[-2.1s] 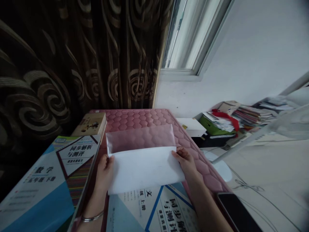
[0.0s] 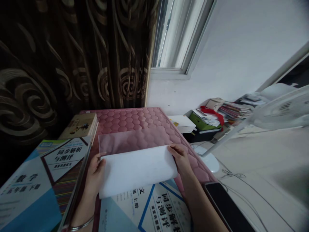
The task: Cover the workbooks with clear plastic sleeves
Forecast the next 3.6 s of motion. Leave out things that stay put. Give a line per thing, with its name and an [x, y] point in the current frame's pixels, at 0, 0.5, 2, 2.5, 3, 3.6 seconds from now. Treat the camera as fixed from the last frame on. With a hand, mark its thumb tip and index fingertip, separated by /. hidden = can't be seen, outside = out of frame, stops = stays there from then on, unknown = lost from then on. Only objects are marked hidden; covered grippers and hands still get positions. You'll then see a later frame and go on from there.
left hand: [107, 159]/[105, 155] [106, 159]/[104, 155] [105, 158]/[103, 156] [104, 159]/[104, 158] [105, 156]/[99, 152] [132, 146]/[128, 135]

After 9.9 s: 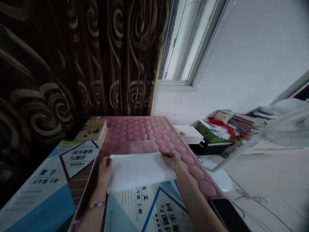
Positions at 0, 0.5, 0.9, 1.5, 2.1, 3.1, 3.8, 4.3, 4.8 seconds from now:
left hand: [110, 158]/[110, 159] [109, 164]/[110, 164] [110, 163]/[108, 163] [135, 156]/[138, 154] [141, 151]/[143, 150] [152, 147]/[148, 149] stops

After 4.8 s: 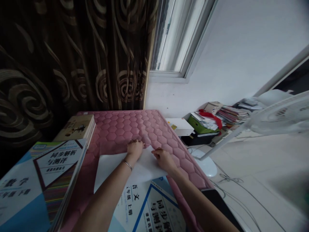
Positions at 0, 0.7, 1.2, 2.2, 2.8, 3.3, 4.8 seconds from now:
clear plastic book sleeve: [126, 146] [124, 146] [124, 146] [127, 145] [127, 143] [127, 143] [131, 138]
left hand: [143, 144]/[140, 145] [146, 146]/[146, 143] [146, 146]/[147, 143] [99, 162]/[100, 160] [102, 158]/[102, 161] unknown
right hand: [156, 154]/[150, 153] [154, 154]/[148, 154] [155, 153]/[148, 151] [155, 152]/[153, 151] [155, 151]/[154, 153] [154, 149]/[155, 154] [160, 153]/[160, 156]

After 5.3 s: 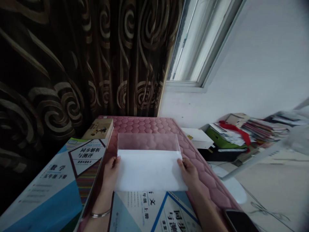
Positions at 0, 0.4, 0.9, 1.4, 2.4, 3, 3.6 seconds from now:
blue and white Chinese workbook: [151, 191] [150, 190] [150, 189] [151, 189] [151, 186] stops

